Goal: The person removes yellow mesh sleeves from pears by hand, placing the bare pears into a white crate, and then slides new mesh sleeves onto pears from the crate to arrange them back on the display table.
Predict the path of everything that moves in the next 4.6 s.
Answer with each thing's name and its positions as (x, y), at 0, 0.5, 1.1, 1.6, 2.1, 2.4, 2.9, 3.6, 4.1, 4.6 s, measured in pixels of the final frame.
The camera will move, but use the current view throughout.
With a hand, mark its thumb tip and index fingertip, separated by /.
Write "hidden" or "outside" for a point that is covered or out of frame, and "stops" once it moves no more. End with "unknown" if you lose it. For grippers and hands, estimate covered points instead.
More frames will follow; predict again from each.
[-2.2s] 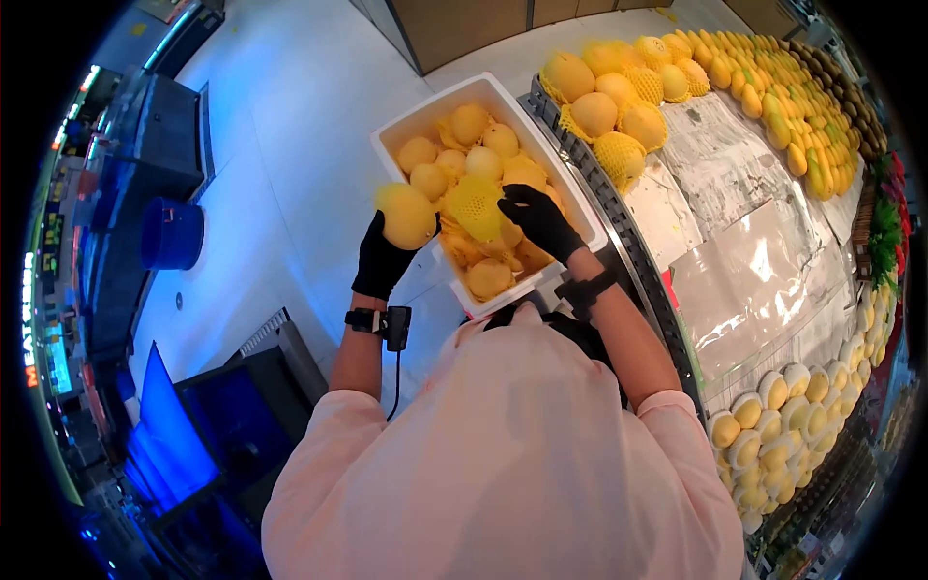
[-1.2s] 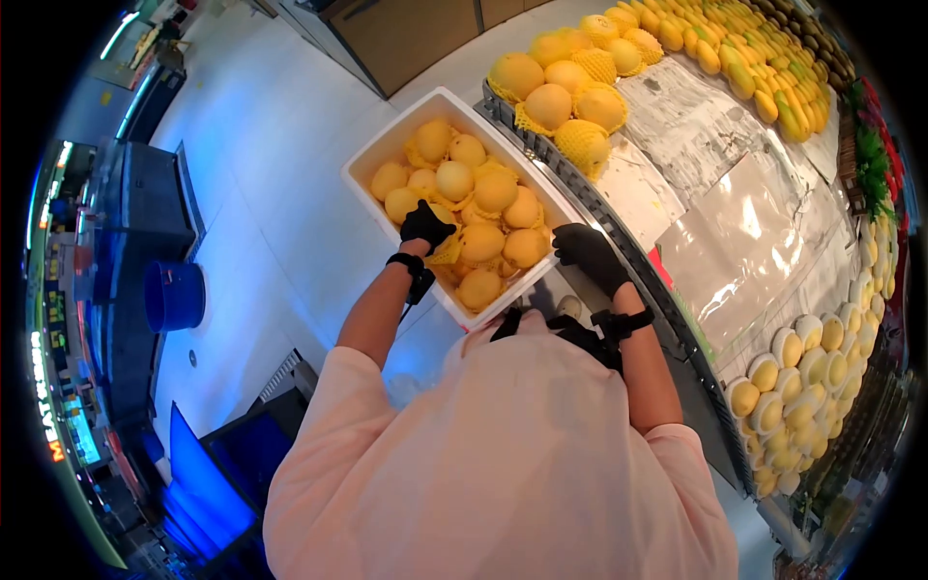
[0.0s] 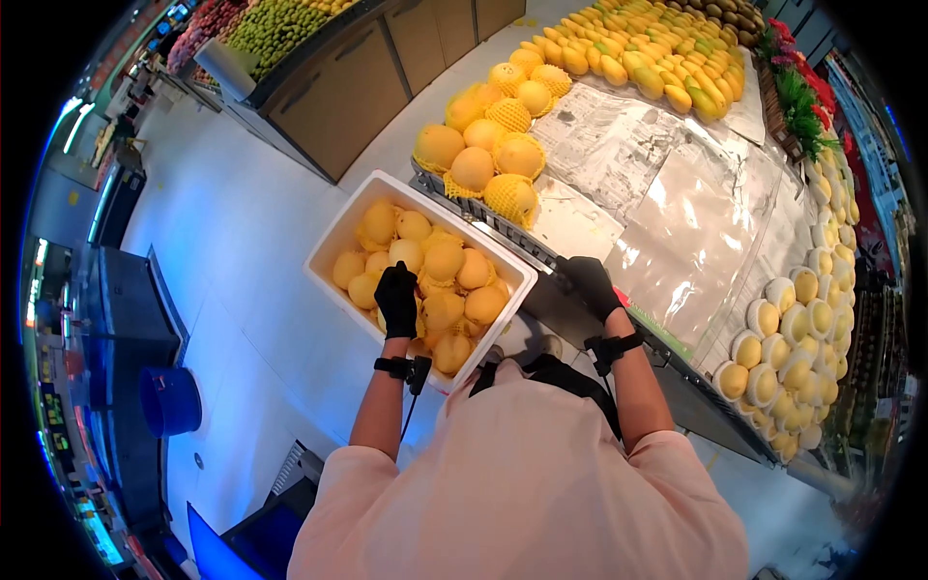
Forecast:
round yellow pear: (519, 157) (519, 157) (512, 150) (513, 149) (554, 139) (596, 156) (638, 216) (653, 240) (651, 241) (631, 237)
yellow mesh sleeve: (529, 171) (529, 171) (505, 157) (506, 154) (543, 139) (583, 151) (637, 201) (661, 212) (658, 215) (662, 241)
left hand: (402, 265)/(410, 278) (403, 270)/(426, 281) (422, 278)/(424, 273) (425, 280)/(429, 276) (447, 270)/(450, 268) (500, 254)/(498, 248) (625, 239)/(619, 204) (607, 231)/(633, 212) (648, 276)/(652, 210) (636, 257)/(623, 208)
right hand: (559, 260)/(563, 280) (569, 236)/(569, 231) (507, 173)/(529, 130) (506, 165)/(516, 132) (558, 139)/(566, 120) (615, 152)/(612, 139) (655, 223)/(657, 204) (684, 246)/(663, 225) (651, 243)/(661, 219) (682, 242)/(684, 228)

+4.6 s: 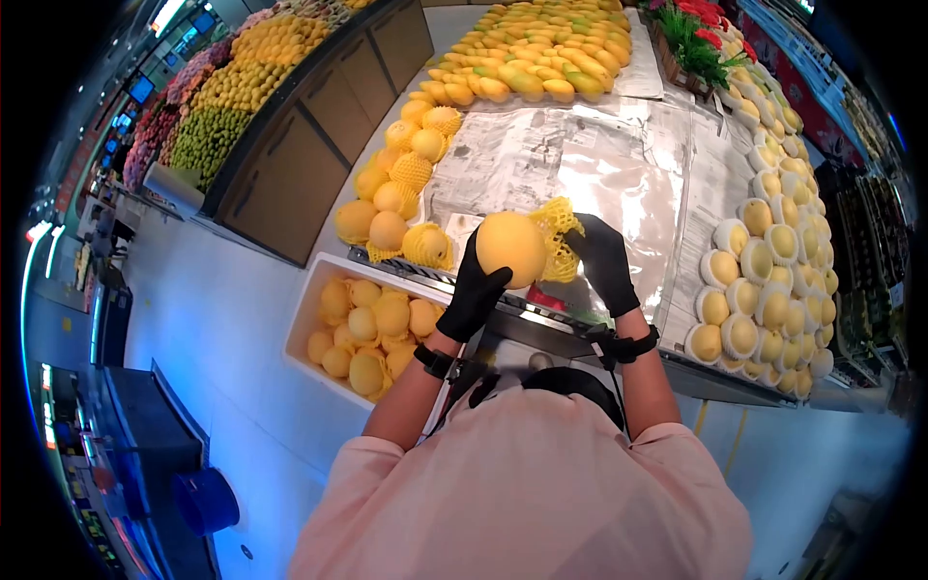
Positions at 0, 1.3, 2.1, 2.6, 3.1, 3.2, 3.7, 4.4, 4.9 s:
round yellow pear: (510, 249) (318, 399) (317, 365) (329, 287) (328, 322) stops
yellow mesh sleeve: (557, 239) (425, 300) (335, 296) stops
left hand: (508, 269)/(496, 226) (302, 412)/(318, 384) (306, 372)/(318, 353) (326, 285)/(335, 275) (318, 313)/(326, 311) (316, 317)/(324, 317) (326, 304)/(339, 303) (347, 308)/(346, 306) (399, 268)/(405, 267)
right hand: (566, 234)/(567, 219) (413, 302)/(420, 290) (425, 316)/(422, 308) (481, 320)/(483, 326) (490, 330)/(490, 331) (486, 331)/(487, 334) (500, 335)/(500, 339) (508, 326)/(506, 327) (528, 323)/(527, 334)

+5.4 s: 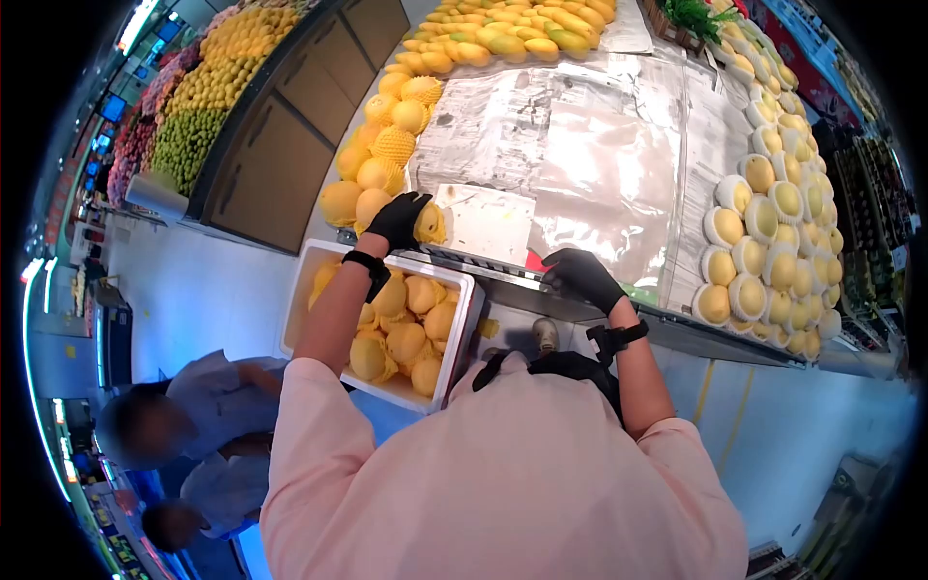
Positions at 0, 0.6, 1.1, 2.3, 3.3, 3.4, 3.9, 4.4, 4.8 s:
round yellow pear: (423, 222) (424, 222) (414, 198) (494, 188) (523, 211) (527, 208) (534, 193) (510, 208) (498, 230)
yellow mesh sleeve: (426, 228) (426, 228) (412, 203) (495, 199) (504, 228) (503, 227) (485, 245) (397, 285) (366, 309)
left hand: (416, 245)/(432, 196) (420, 237)/(433, 203) (418, 215)/(408, 178) (508, 227)/(481, 170) (491, 244)/(479, 215) (487, 241)/(477, 226) (461, 252)/(457, 241) (392, 302)/(387, 293) (367, 326)/(361, 320)
right hand: (555, 267)/(547, 266) (559, 249)/(552, 251) (543, 241)/(538, 246) (506, 223)/(514, 167) (541, 211)/(523, 191) (551, 201)/(525, 192) (519, 216)/(516, 187) (532, 206)/(501, 208) (494, 252)/(492, 232)

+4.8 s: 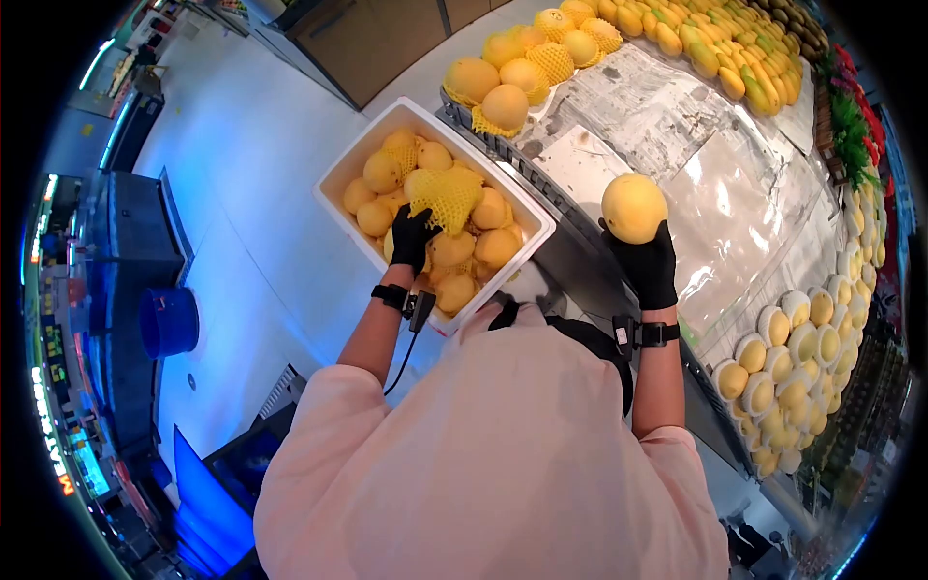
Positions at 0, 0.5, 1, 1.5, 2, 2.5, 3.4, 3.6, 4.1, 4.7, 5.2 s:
round yellow pear: (634, 207) (610, 241) (539, 242) (486, 234) (474, 221) (503, 225) (512, 228) stops
yellow mesh sleeve: (447, 197) (491, 222) (501, 232) (501, 247) stops
left hand: (431, 214)/(426, 204) (468, 227)/(466, 216) (471, 236)/(475, 214) (483, 251)/(494, 225) (479, 236)/(486, 219) (515, 234)/(507, 218) (512, 231)/(496, 211) (501, 226)/(488, 211) (452, 214)/(457, 234) (430, 264)/(423, 288) (344, 289)/(348, 314)
right hand: (627, 226)/(623, 204) (635, 253)/(605, 234) (545, 244)/(541, 231) (533, 242)/(524, 232) (579, 256)/(568, 248) (604, 264)/(592, 258) (621, 269)/(609, 264) (621, 271)/(611, 269) (617, 293)/(608, 300) (617, 355)/(607, 361) (600, 351)/(590, 359)

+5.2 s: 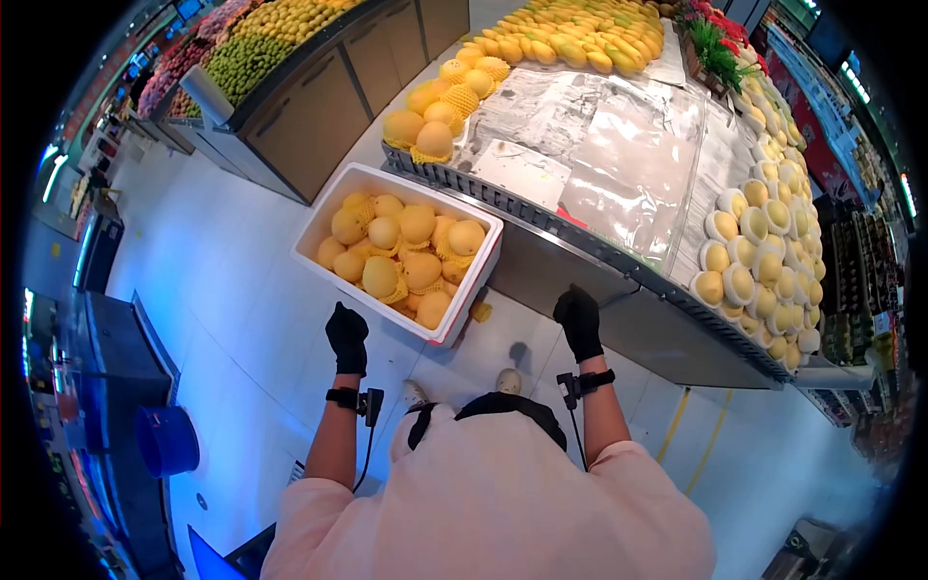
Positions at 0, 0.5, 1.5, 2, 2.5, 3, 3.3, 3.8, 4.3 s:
left hand: (337, 304)/(344, 324) (265, 320)/(267, 341) (198, 273)/(203, 280) (216, 202)/(215, 210) (237, 166)/(231, 172) (248, 139)/(243, 146) (265, 98)/(262, 104) (322, 71)/(312, 74) (378, 65)/(372, 66)
right hand: (574, 290)/(568, 300) (484, 286)/(479, 286) (353, 204)/(348, 214) (376, 213)/(379, 210) (321, 228)/(328, 228) (324, 179)/(315, 183) (353, 144)/(346, 149) (372, 178)/(371, 176) (352, 176)/(359, 179)

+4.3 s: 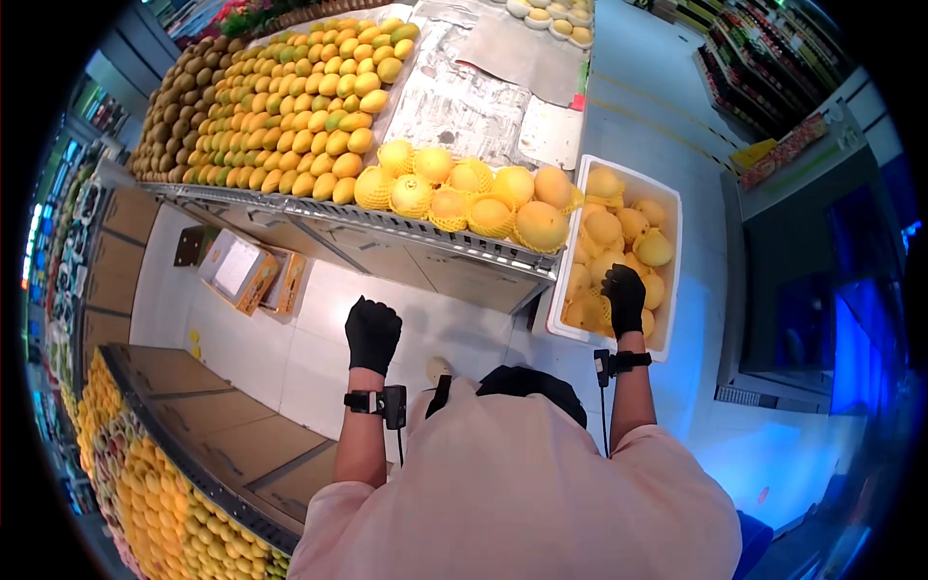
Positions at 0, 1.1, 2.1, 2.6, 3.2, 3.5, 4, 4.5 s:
round orange-yellow pear: (552, 187) (552, 187) (549, 183) (552, 183) (566, 179) (592, 152) (573, 160) (565, 171)
yellow mesh sleeve: (571, 200) (571, 200) hidden hidden (553, 202) (560, 168) (527, 152) (514, 184)
left hand: (399, 309)/(393, 327) (388, 250)/(385, 257) (414, 202)/(410, 224) (397, 199)/(392, 218) (405, 189)/(401, 208) (455, 178)/(469, 184) (525, 162)/(515, 148) (505, 170)/(498, 168)
right hand: (617, 272)/(614, 266) (590, 241)/(592, 235) (537, 200)/(549, 162) (543, 198)/(554, 168) (561, 176)/(572, 165) (597, 148)/(601, 137) (586, 176)/(583, 142) (575, 190)/(579, 145)

